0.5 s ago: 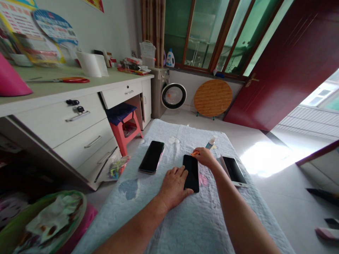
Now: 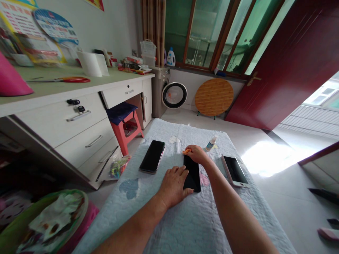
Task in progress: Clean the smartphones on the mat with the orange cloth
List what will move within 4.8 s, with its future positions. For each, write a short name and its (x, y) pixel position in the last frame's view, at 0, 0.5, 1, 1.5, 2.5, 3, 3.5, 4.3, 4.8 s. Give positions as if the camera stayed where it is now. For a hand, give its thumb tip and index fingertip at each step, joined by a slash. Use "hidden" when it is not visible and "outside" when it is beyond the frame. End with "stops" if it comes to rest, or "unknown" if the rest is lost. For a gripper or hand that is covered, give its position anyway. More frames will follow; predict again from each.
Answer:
orange cloth: (187, 151) (198, 153) (201, 164) (205, 176) (203, 171) (199, 160) (204, 173) (203, 184) (198, 184)
left hand: (193, 191)/(189, 172) (193, 191)/(189, 172) (193, 190)/(189, 172) (193, 190)/(189, 172) (193, 190)/(189, 172) (193, 190)/(190, 172) (194, 190)/(189, 171) (191, 182)/(189, 172) (185, 179)/(189, 170)
right hand: (188, 153)/(185, 153) (198, 155)/(196, 155) (203, 167)/(199, 166) (206, 179)/(200, 178) (204, 173)/(199, 170) (202, 163)/(198, 159) (204, 174)/(201, 173) (207, 189)/(200, 186) (200, 189)/(194, 188)

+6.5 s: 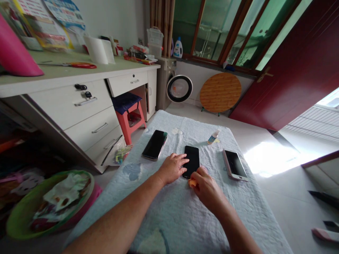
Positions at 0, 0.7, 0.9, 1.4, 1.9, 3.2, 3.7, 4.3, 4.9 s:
orange cloth: (193, 183) (187, 180) (191, 180) (192, 180) (187, 180) (190, 182) (193, 180) (186, 180) (190, 181)
right hand: (194, 184)/(192, 185) (188, 179)/(187, 182) (192, 179)/(192, 182) (195, 180)/(193, 182) (190, 179)/(187, 180) (191, 184)/(189, 186) (197, 180)/(194, 180) (190, 179)/(186, 179) (194, 179)/(191, 181)

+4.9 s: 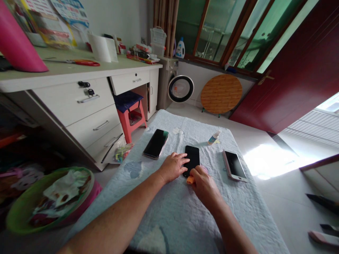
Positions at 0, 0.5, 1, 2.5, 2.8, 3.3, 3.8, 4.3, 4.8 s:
orange cloth: (190, 180) (192, 172) (199, 167) (201, 147) (195, 145) (187, 146) (187, 155) (185, 168) (189, 158)
left hand: (187, 169)/(189, 161) (186, 168)/(190, 159) (187, 168)/(182, 166) (193, 182)/(193, 167) (192, 181)/(193, 167) (193, 181)/(193, 167) (192, 179)/(186, 157) (189, 176)/(184, 151) (191, 178)/(185, 152)
right hand: (194, 179)/(191, 180) (195, 173)/(189, 169) (200, 169)/(195, 166) (201, 147)/(200, 149) (195, 146)/(193, 149) (190, 146)/(186, 149) (188, 155)/(185, 159) (185, 170)/(184, 173) (190, 158)/(185, 161)

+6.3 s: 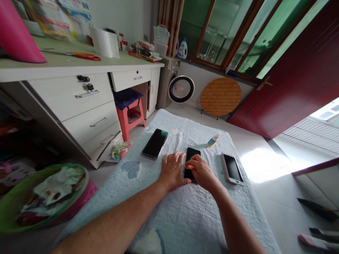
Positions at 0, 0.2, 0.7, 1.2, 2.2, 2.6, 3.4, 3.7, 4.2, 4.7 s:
orange cloth: (190, 167) (191, 167) (192, 152) (191, 156) (201, 154) (190, 151) (199, 152) (196, 156) (191, 160) (196, 151)
left hand: (189, 180)/(185, 155) (189, 180)/(187, 158) (189, 176)/(193, 166) (190, 178)/(192, 170) stops
right hand: (191, 168)/(185, 171) (191, 166)/(187, 168) (193, 152)/(189, 153) (192, 157)/(187, 157) (202, 154)/(198, 153) (193, 153)/(188, 150) (200, 152)/(195, 151) (197, 157)/(191, 155) (194, 160)/(188, 161) (196, 152)/(195, 150)

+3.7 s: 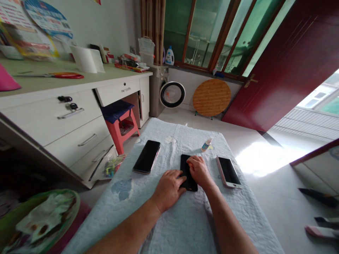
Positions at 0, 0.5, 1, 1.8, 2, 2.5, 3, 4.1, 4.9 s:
orange cloth: (190, 164) (185, 169) (190, 158) (187, 162) (192, 158) (186, 156) (185, 157) (182, 163) (185, 168)
right hand: (192, 165)/(186, 163) (189, 169)/(183, 171) (191, 159)/(189, 157) (189, 163)/(185, 164) (193, 159)/(190, 159) (190, 159)/(185, 152) (188, 160)/(182, 158) (184, 162)/(178, 161) (187, 169)/(182, 168)

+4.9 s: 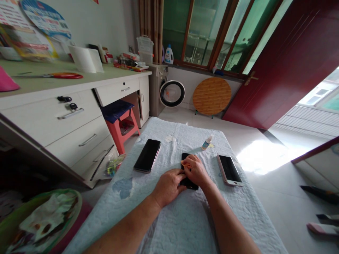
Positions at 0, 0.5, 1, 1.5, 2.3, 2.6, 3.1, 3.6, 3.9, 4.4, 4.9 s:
orange cloth: (186, 167) (187, 163) (189, 163) (191, 162) (195, 164) (195, 165) (193, 161) (196, 162) (199, 171) (197, 184) (192, 163)
right hand: (187, 167)/(182, 166) (189, 168)/(184, 167) (191, 165)/(188, 165) (192, 164)/(189, 161) (198, 163)/(195, 163) (196, 167)/(193, 166) (194, 160)/(191, 159) (196, 162)/(195, 162) (196, 171)/(194, 171) (196, 182)/(193, 182) (192, 161)/(190, 162)

